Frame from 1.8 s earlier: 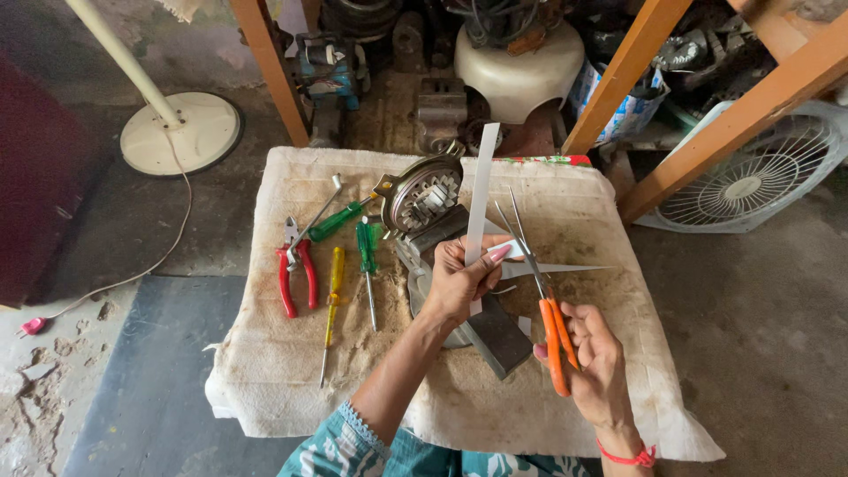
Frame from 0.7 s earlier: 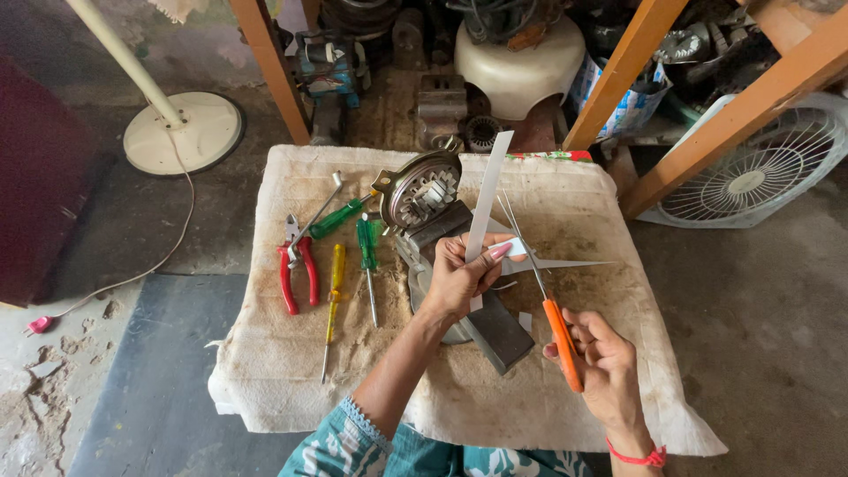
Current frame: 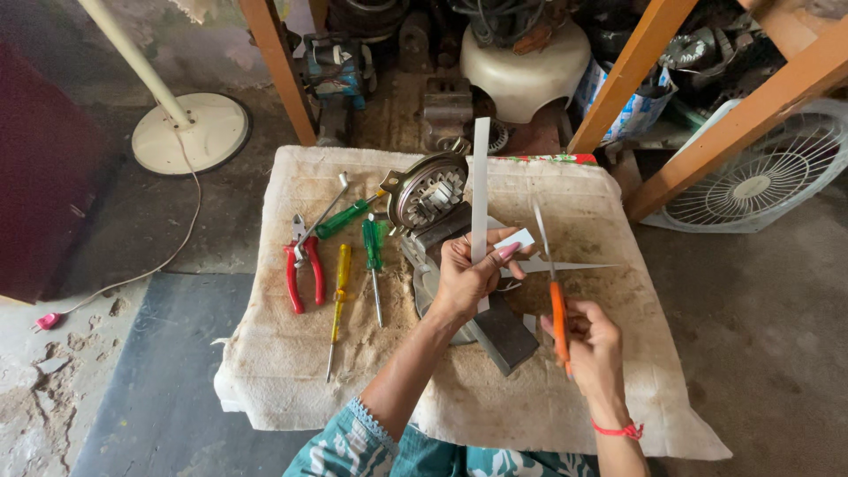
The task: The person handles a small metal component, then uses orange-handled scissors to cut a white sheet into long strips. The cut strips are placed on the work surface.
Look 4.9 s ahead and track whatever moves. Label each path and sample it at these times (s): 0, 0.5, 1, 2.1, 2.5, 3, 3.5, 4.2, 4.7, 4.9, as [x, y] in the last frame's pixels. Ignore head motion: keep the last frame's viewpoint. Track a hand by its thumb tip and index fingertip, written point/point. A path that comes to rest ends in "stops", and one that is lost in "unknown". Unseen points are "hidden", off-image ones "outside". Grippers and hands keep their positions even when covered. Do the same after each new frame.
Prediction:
orange-handled scissors: [555, 289] [526, 310] [571, 350] stops
left hand: [511, 248]/[518, 233] [504, 244]/[515, 226] [517, 251]/[527, 238] [508, 248]/[511, 241] [508, 245]/[511, 243] [513, 248]/[516, 237] [506, 245]/[512, 251] [513, 238]/[514, 249] [508, 237]/[502, 259] [507, 238]/[507, 252]
right hand: [548, 324]/[558, 309] [550, 342]/[544, 322] [534, 241]/[535, 234] [521, 257]/[528, 260] [536, 264]/[529, 252] [534, 258]/[539, 255] [531, 261]/[523, 264] [527, 257]/[519, 267] [524, 263]/[518, 275] [534, 257]/[528, 263]

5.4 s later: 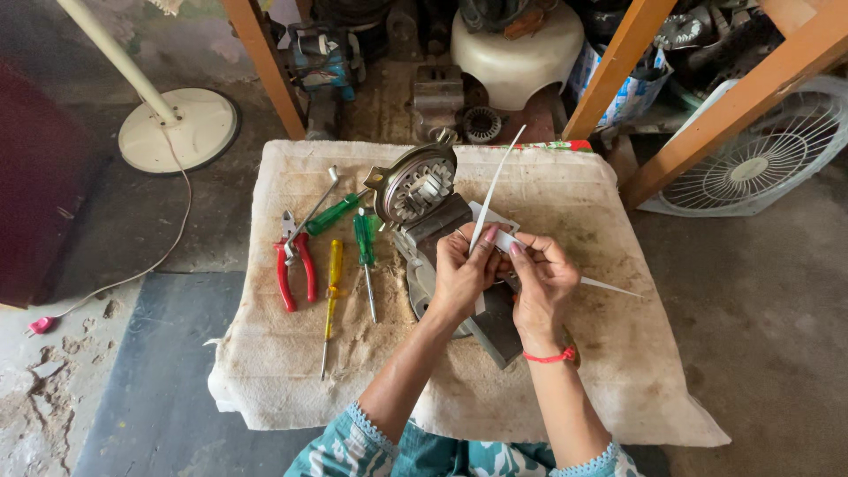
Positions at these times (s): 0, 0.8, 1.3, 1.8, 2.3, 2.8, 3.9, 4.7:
orange-handled scissors: [570, 344] [570, 344] [570, 344] [570, 344] [570, 344] [521, 307] [518, 276] [518, 276]
long white strip: [482, 216] [469, 214] [466, 218] [464, 212] [460, 213] [463, 223] [456, 241] [457, 280]
small white paper piece: [506, 241] [508, 240] [505, 243] [505, 240] [499, 236] [498, 241] [496, 274] [482, 246]
left hand: [493, 232]/[507, 233] [498, 225]/[498, 241] [495, 228]/[497, 241] [493, 228]/[497, 243] [491, 229]/[491, 241] [497, 241]/[497, 247] [481, 277]/[486, 278] [432, 261]/[471, 312]
right hand: [514, 249]/[518, 240] [509, 247]/[514, 239] [509, 249]/[505, 246] [511, 249]/[508, 245] [535, 266]/[530, 261] [542, 341]/[547, 314] [505, 278]/[498, 267] [475, 233]/[480, 230]

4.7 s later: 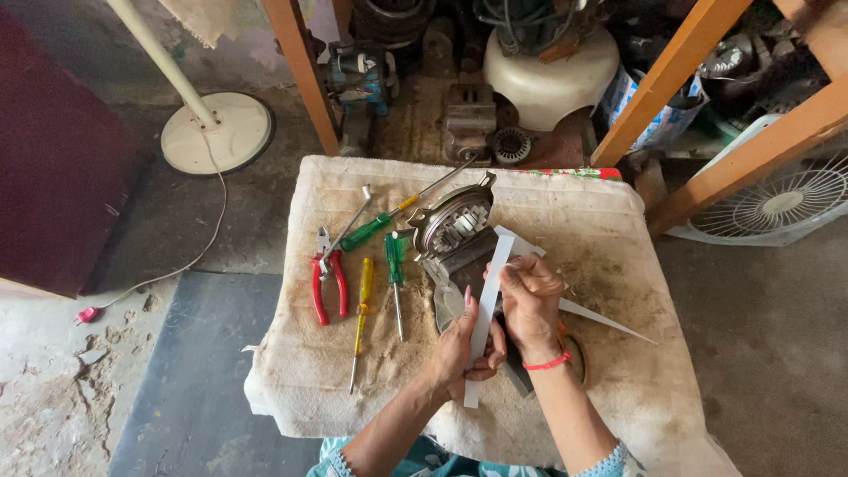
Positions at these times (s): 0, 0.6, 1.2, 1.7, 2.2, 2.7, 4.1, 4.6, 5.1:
long white strip: [485, 315] [490, 355] [501, 345] [543, 351] [585, 333] [528, 265] [586, 256] [593, 266] [581, 256]
small white paper piece: [512, 286] [503, 266] [491, 271] [491, 282] [505, 279] stops
left hand: [461, 295]/[497, 348] [485, 315]/[515, 350] [493, 274]/[484, 270] [483, 267]/[482, 277] [496, 276]/[495, 270] [494, 277]/[492, 263] [488, 282]/[489, 275] stops
right hand: [505, 271]/[510, 268] [497, 272]/[498, 276] [488, 280]/[495, 279] [500, 292]/[499, 283] [540, 289]/[543, 257] [526, 276]/[503, 278] [510, 278]/[510, 278] [508, 280]/[505, 282] [523, 274]/[513, 285]

